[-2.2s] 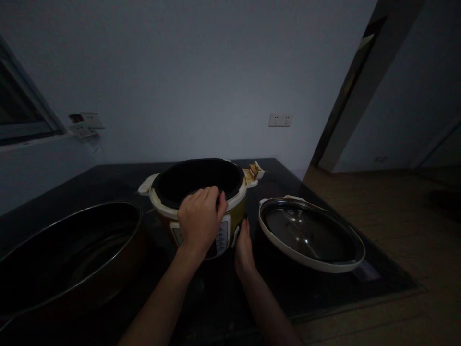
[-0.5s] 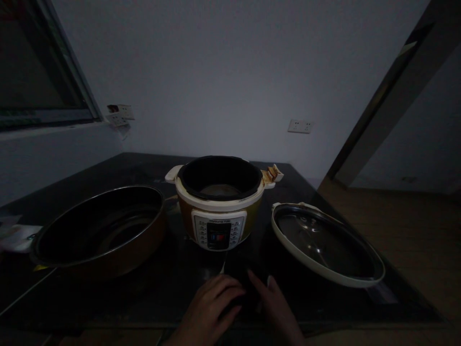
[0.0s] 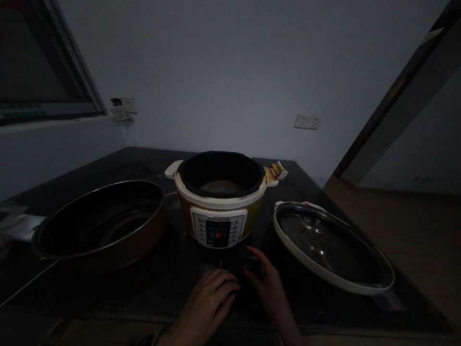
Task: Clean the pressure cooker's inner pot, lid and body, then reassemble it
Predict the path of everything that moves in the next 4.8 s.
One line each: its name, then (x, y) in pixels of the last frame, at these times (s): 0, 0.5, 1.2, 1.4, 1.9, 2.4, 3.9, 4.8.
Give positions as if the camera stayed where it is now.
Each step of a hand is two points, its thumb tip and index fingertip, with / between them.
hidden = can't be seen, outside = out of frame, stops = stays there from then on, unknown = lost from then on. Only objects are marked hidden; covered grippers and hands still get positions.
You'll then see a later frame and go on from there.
copper-colored inner pot with dark lining: (104, 227) (104, 227) (104, 227) (104, 227) (104, 227) (104, 227) outside (228, 134)
black cloth with pale edges: (239, 276) (246, 278) (314, 297) (317, 301) (313, 288) hidden hidden hidden
left hand: (230, 296)/(243, 291) (226, 294)/(240, 289) (303, 322)/(311, 302) (304, 323)/(313, 301) (287, 329)/(298, 310) (55, 245)/(64, 229) outside (188, 136)/(197, 114)
right hand: (249, 269)/(248, 248) (261, 287)/(258, 265) (327, 292)/(326, 284) (330, 301)/(325, 285) unknown

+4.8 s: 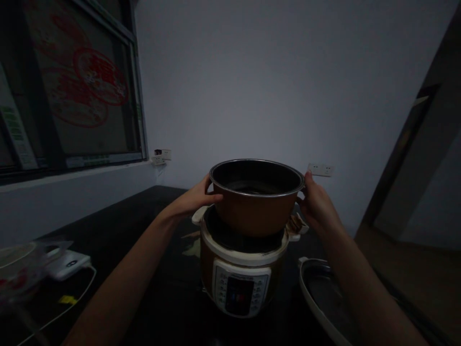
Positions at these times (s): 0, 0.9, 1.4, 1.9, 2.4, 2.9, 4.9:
copper-colored inner pot with dark lining: (256, 196) (247, 208) (246, 217) (245, 223) (246, 224) stops
cream and brown cooker lid: (328, 300) (328, 300) (328, 300) (328, 300) (328, 300) (328, 300) (423, 326)
left hand: (225, 197)/(230, 176) (222, 212)/(224, 188) (220, 224)/(225, 196) (214, 234)/(222, 202) (211, 231)/(217, 205) (211, 219)/(213, 199) (331, 290)/(329, 281)
right hand: (307, 169)/(289, 176) (282, 192)/(283, 199) (279, 208)/(287, 215) (281, 218)/(285, 221) (278, 217)/(284, 221) (277, 211)/(286, 219) outside

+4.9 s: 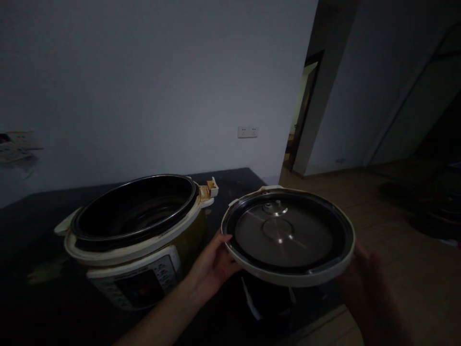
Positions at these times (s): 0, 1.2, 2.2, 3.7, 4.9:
brown and cream pressure cooker body: (140, 258) (140, 258) (140, 258) (142, 268) (143, 270)
cream and brown cooker lid: (287, 234) (230, 97) (138, 176) (139, 204) (143, 205)
left hand: (233, 238)/(235, 229) (202, 214)/(243, 214) (9, 193)/(20, 181) (70, 194)/(89, 187) (72, 196)/(93, 187)
right hand: (383, 251)/(342, 216) (291, 90)/(326, 33) (119, 141)/(135, 134) (118, 173)/(132, 166) (123, 175)/(137, 168)

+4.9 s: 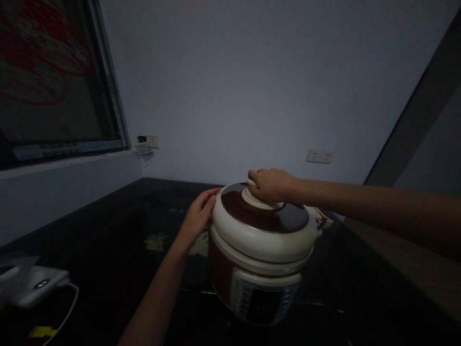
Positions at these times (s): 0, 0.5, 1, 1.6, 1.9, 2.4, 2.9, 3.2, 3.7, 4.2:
left hand: (216, 196)/(221, 191) (216, 197)/(221, 191) (218, 196)/(221, 191) (218, 196)/(222, 191) (219, 197)/(222, 192) (252, 191)/(256, 179) (275, 201)/(272, 193) (276, 200)/(268, 191) (276, 198)/(266, 189) (281, 194)/(264, 188)
right hand: (248, 187)/(251, 181) (250, 187)/(253, 182) (249, 188)/(252, 182) (246, 191)/(248, 184) (246, 193)/(246, 183) (292, 190)/(287, 184) (318, 229)/(307, 198) (316, 236)/(303, 204) (314, 237)/(298, 218) (313, 238)/(300, 221)

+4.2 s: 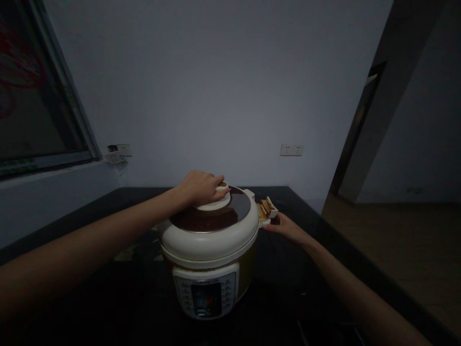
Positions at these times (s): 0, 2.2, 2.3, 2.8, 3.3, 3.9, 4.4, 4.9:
brown and cream pressure cooker body: (208, 281) (208, 279) (217, 276) (223, 264) (237, 262) (237, 262) (238, 261) (237, 257)
cream and brown cooker lid: (209, 221) (213, 214) (221, 213) (237, 215) (252, 219) (253, 217) (253, 216) (252, 210)
right hand: (262, 228)/(256, 213) (261, 207)/(265, 217) (268, 204)/(272, 214) (276, 204)/(279, 208) (286, 205)/(291, 205) (287, 207)/(290, 206) (287, 207)/(288, 209) (291, 240)/(299, 232)

